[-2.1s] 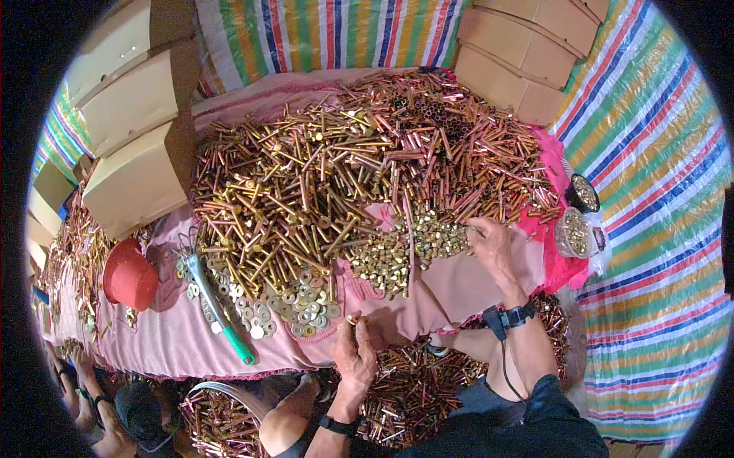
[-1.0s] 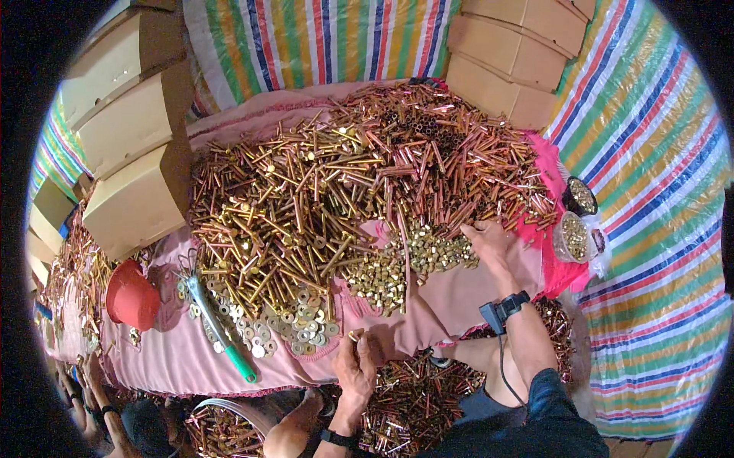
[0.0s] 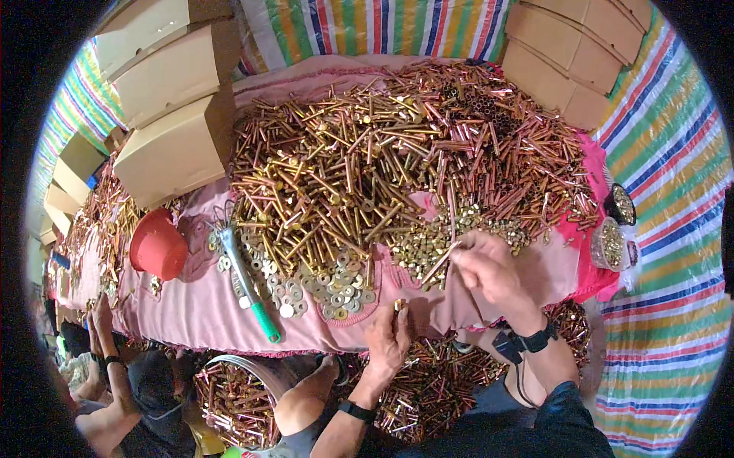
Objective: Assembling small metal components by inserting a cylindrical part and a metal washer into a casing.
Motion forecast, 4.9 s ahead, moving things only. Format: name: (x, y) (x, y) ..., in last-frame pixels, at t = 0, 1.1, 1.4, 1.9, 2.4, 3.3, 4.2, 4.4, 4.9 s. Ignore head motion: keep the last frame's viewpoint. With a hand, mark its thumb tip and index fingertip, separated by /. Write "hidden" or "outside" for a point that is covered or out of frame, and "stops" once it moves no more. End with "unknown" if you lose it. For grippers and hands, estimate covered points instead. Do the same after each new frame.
copper-coloured metal sleeve: (438, 264) (414, 291) (401, 309) (401, 313) (400, 313) hidden hidden hidden hidden
small brass cone nut: hidden hidden (410, 299) (400, 305) (400, 304) (400, 307) stops
left hand: (405, 309)/(403, 303) (412, 312)/(403, 297) (405, 311)/(400, 298) (406, 312)/(401, 297) (405, 315)/(400, 299) (402, 323)/(402, 302) (404, 327)/(403, 305) stops
right hand: (455, 254)/(453, 252) (421, 298)/(424, 287) (418, 298)/(411, 294) (411, 306)/(402, 297) (410, 309)/(407, 307) (404, 316)/(406, 308) (400, 319)/(400, 309) (401, 318)/(401, 309) (398, 324)/(402, 308)

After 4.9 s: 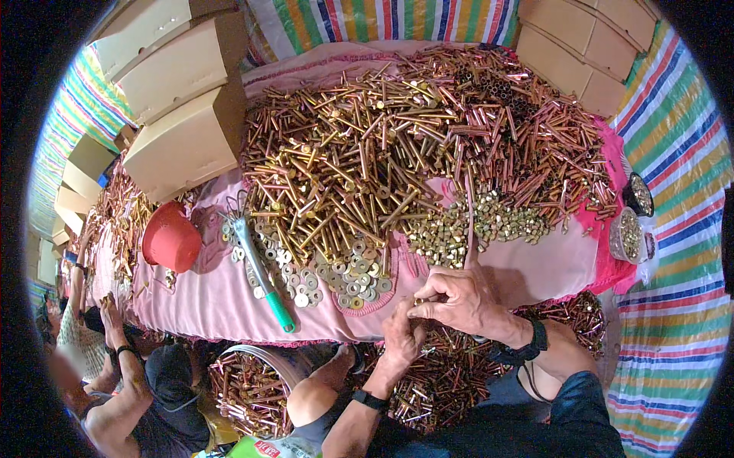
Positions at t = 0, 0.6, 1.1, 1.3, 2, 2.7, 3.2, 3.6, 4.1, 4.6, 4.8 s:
long brass bolt: (385, 256) (385, 256) (385, 256) (385, 256) (392, 270) (394, 257) (411, 289) (406, 291) (412, 293) (419, 290) (413, 291)
flat metal washer: hidden hidden hidden hidden hidden (382, 298) (410, 290) hidden hidden hidden hidden
left hand: (417, 319)/(418, 297) (417, 319)/(420, 298) (421, 311)/(420, 298) (427, 313)/(423, 301) (388, 306)/(394, 306) (392, 300)/(397, 301) (416, 295)/(412, 291) (415, 294)/(408, 280) (417, 297)/(417, 292) stops
right hand: (414, 314)/(419, 297) (415, 317)/(422, 299) (416, 319)/(428, 302) (410, 309)/(429, 299) (394, 280)/(412, 284) (394, 262)/(400, 264) (417, 274)/(424, 280) (510, 210)/(512, 211) (513, 197)/(518, 192) (510, 188)/(518, 183) (513, 180)/(516, 180)

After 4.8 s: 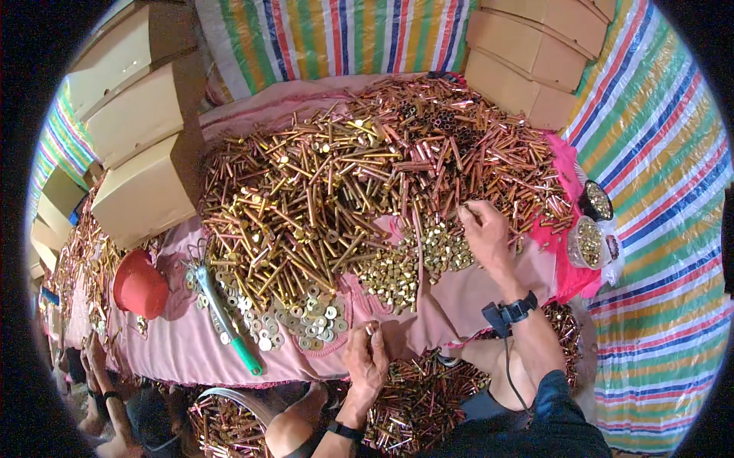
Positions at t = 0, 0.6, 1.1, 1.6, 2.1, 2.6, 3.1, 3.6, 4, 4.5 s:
copper-coloured metal sleeve: (462, 206) (386, 314) (384, 320) (377, 313) (373, 337) (371, 342) (378, 330) (378, 329) (378, 329) hidden
small brass cone nut: hidden hidden hidden hidden hidden (398, 307) (382, 317) (380, 317) (381, 314) (380, 326)
left hand: (378, 333)/(377, 328) (383, 333)/(379, 325) (386, 333)/(380, 323) (384, 338)/(380, 323) (385, 338)/(374, 319) (379, 333)/(373, 322) (383, 329)/(376, 312) (382, 332)/(378, 314) (382, 332)/(380, 314) (389, 331)/(384, 320)
right hand: (462, 211)/(465, 210) (396, 298)/(400, 299) (392, 313)/(401, 304) (381, 324)/(393, 298) (383, 338)/(379, 319) (410, 315)/(404, 307) (387, 324)/(385, 314) (385, 321)/(377, 315) (386, 313)/(376, 311) (389, 328)/(381, 318)

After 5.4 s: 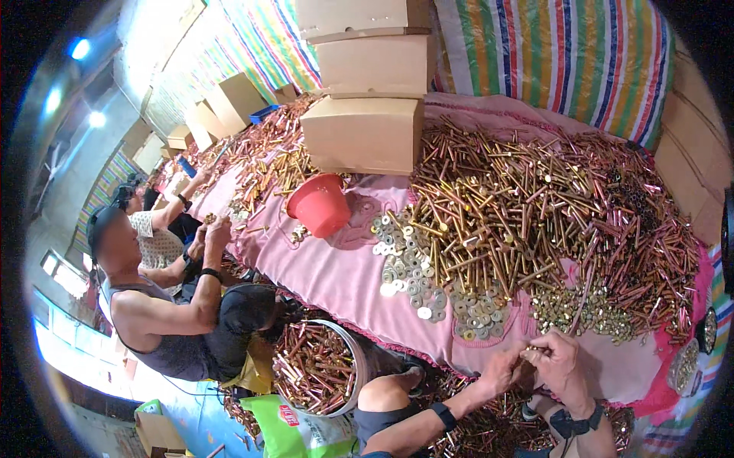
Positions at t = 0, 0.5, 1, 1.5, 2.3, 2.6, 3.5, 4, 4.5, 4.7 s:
long brass bolt: (526, 353) (529, 349) (532, 354) (524, 388) hidden hidden hidden hidden hidden hidden
long brass bolt: hidden hidden hidden hidden (486, 339) (479, 334) (497, 337) (506, 348) (502, 347) (504, 339)
long brass bolt: (540, 273) (540, 273) (540, 273) (540, 273) (540, 273) (540, 273) (540, 273) (540, 273) (531, 279) (528, 281)
left hand: (523, 360)/(528, 344) (520, 363)/(529, 345) (524, 361)/(530, 346) (524, 388)/(522, 381) (476, 335)/(483, 332) (481, 340)/(485, 334) (504, 345)/(502, 328) (509, 350)/(511, 341) (506, 351)/(511, 341) (507, 345)/(510, 335)
right hand: (527, 355)/(537, 347) (527, 359)/(538, 346) (530, 357)/(540, 343) (527, 336)/(532, 338) (490, 340)/(498, 339) (496, 330)/(506, 325) (553, 296)/(554, 296) (555, 276)/(557, 273) (533, 263)/(535, 261) (544, 282)/(543, 280)

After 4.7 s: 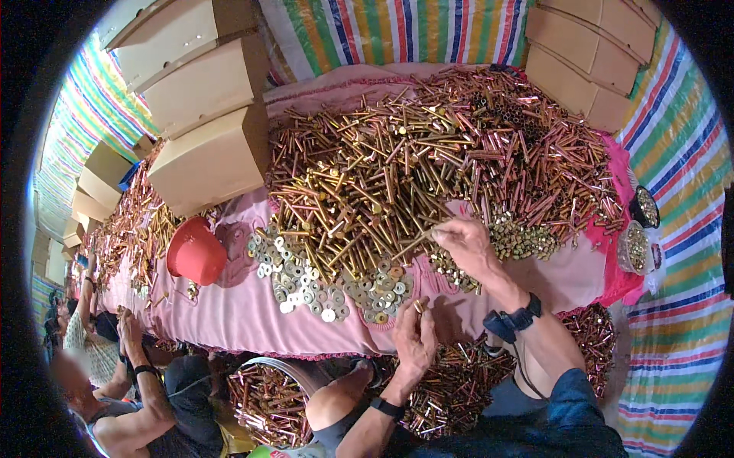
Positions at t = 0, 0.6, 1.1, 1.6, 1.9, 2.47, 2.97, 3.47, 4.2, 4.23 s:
long brass bolt: (414, 243) (410, 277) stops
copper-coloured metal sleeve: hidden hidden (520, 207) (487, 221) (452, 278) (428, 305) (408, 313) (407, 311) (414, 309) (414, 308)
right hand: (435, 235)/(433, 233) (454, 275)/(449, 272) (517, 210)/(525, 213) (505, 226)/(503, 222) (471, 267)/(465, 264) (435, 306)/(430, 291) (445, 295)/(445, 290) (441, 291)/(438, 280) (433, 293)/(426, 288) (433, 295)/(425, 289)

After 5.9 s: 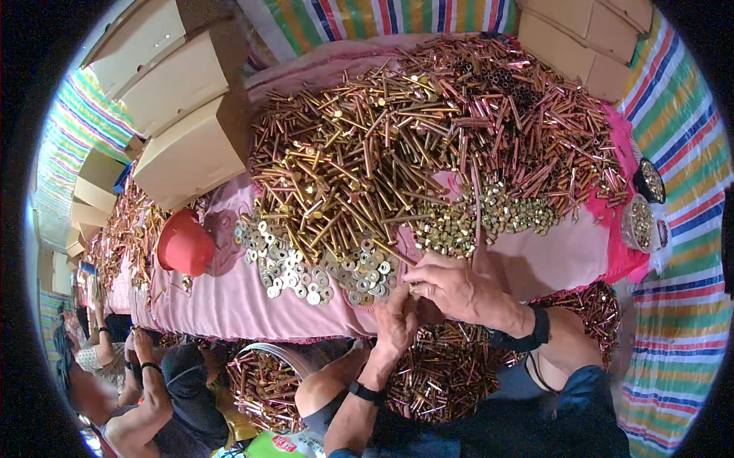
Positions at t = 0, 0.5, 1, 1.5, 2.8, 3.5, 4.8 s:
long brass bolt: (396, 254) (396, 254) (396, 254) (390, 259) (404, 281) (421, 281) (421, 291)
left hand: (405, 304)/(413, 282) (408, 305)/(413, 285) (417, 305)/(416, 294) (409, 296)/(413, 293) (416, 297)/(405, 284) (424, 300)/(418, 287) (426, 297)/(423, 287)
right hand: (414, 291)/(408, 278) (410, 296)/(418, 284) (411, 307)/(425, 291) (411, 277)/(420, 269) (426, 293)/(429, 279) (427, 265)/(430, 264) (490, 171)/(498, 172)

